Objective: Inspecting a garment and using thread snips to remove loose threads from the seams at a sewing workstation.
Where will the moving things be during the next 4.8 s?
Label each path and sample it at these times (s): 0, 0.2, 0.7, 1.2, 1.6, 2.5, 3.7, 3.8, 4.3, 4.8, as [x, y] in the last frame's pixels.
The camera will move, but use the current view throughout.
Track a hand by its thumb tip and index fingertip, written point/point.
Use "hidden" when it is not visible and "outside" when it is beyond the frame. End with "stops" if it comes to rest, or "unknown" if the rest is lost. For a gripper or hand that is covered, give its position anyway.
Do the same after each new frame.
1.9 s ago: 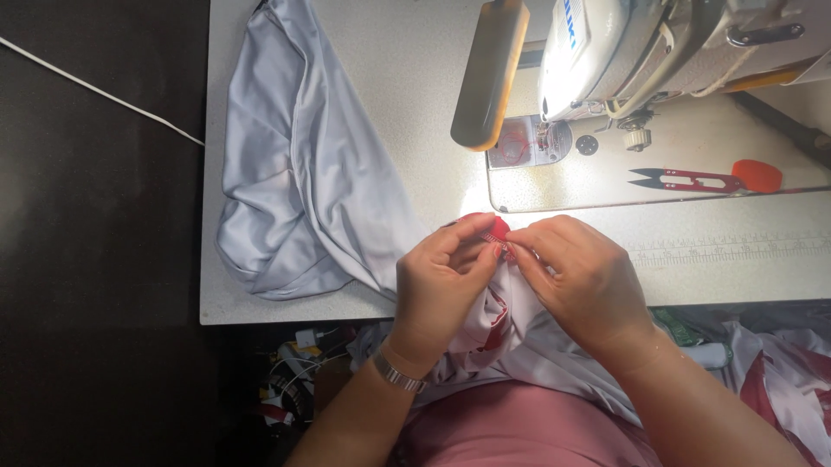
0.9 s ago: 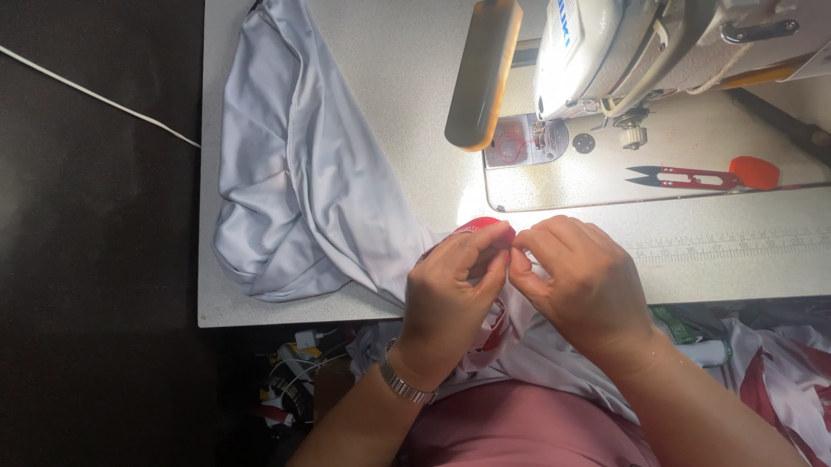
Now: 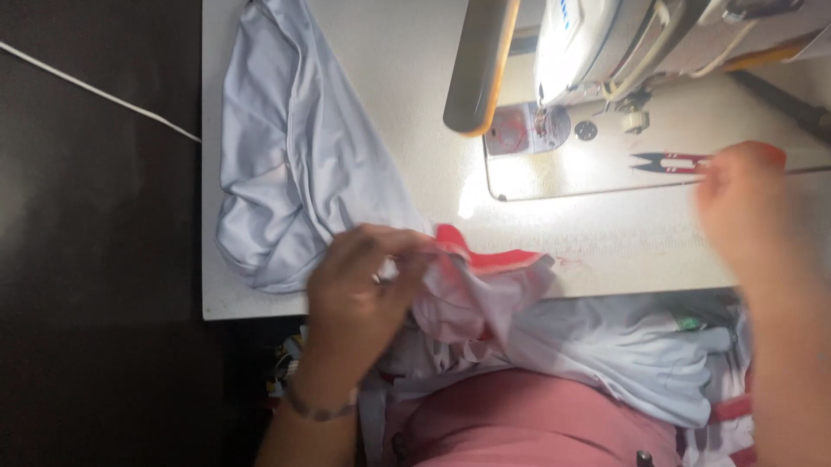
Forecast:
white garment with red collar: [478, 298] [478, 303] [489, 300] [492, 293] [492, 290] [498, 310] [465, 295] [471, 301] [479, 294] [484, 297]
left hand: [434, 254]/[429, 248] [449, 263]/[450, 255] [486, 271]/[448, 275] [482, 250]/[448, 211] [489, 243]/[463, 199] [524, 278]/[493, 194] [453, 253]/[416, 172] [469, 262]/[437, 174] [466, 251]/[440, 185] [459, 240]/[464, 223]
right hand: [711, 177]/[717, 173] [572, 245]/[570, 206] [546, 246]/[533, 254] [535, 251]/[527, 253] [523, 238]/[530, 219] [538, 247]/[531, 252] [635, 218]/[626, 212] [549, 251]/[533, 205] [527, 252]/[528, 254] [517, 262]/[512, 262]

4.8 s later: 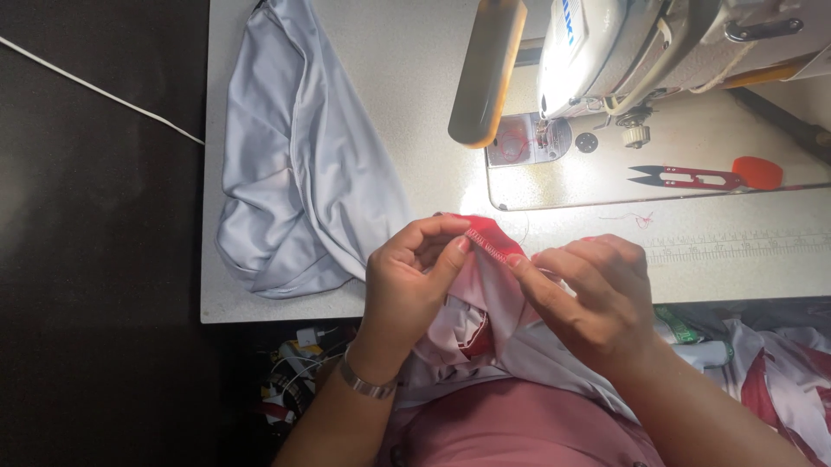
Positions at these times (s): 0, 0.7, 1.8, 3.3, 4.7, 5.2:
white garment with red collar: [487, 301] [502, 312] [511, 318] [481, 307] [489, 281] [479, 286]
left hand: [463, 243]/[468, 227] [499, 255]/[494, 229] [529, 275]/[526, 229] [459, 258]/[466, 195] [404, 271]/[408, 259] [353, 231]/[361, 227]
right hand: [521, 266]/[515, 266] [520, 253]/[513, 252] [562, 255]/[560, 257] [516, 279]/[511, 285] [630, 207]/[623, 204] [613, 199]/[601, 208]

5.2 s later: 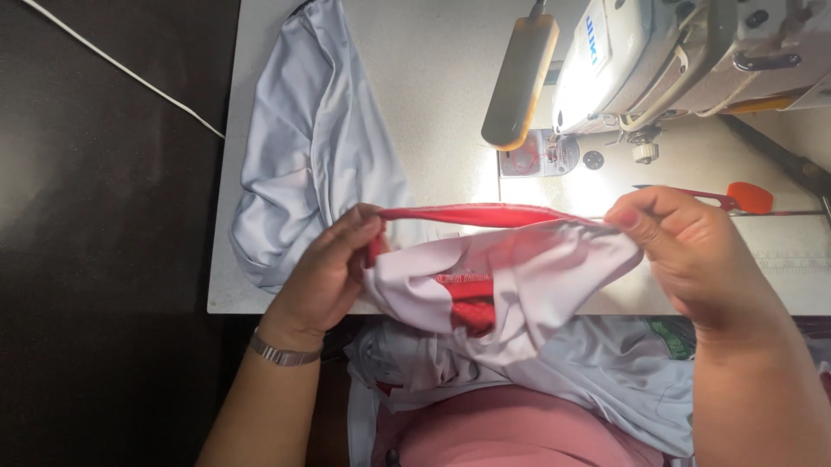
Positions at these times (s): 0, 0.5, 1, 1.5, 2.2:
white garment with red collar: [493, 285] [485, 282] [481, 324] [359, 208] [396, 310]
left hand: [377, 225]/[383, 223] [403, 227]/[400, 219] [515, 295]/[583, 198] outside/[328, 30] [388, 288]/[387, 273]
right hand: [624, 210]/[611, 219] [580, 261]/[568, 262] [570, 311]/[527, 317] [429, 277]/[413, 244] [425, 303]/[420, 284]

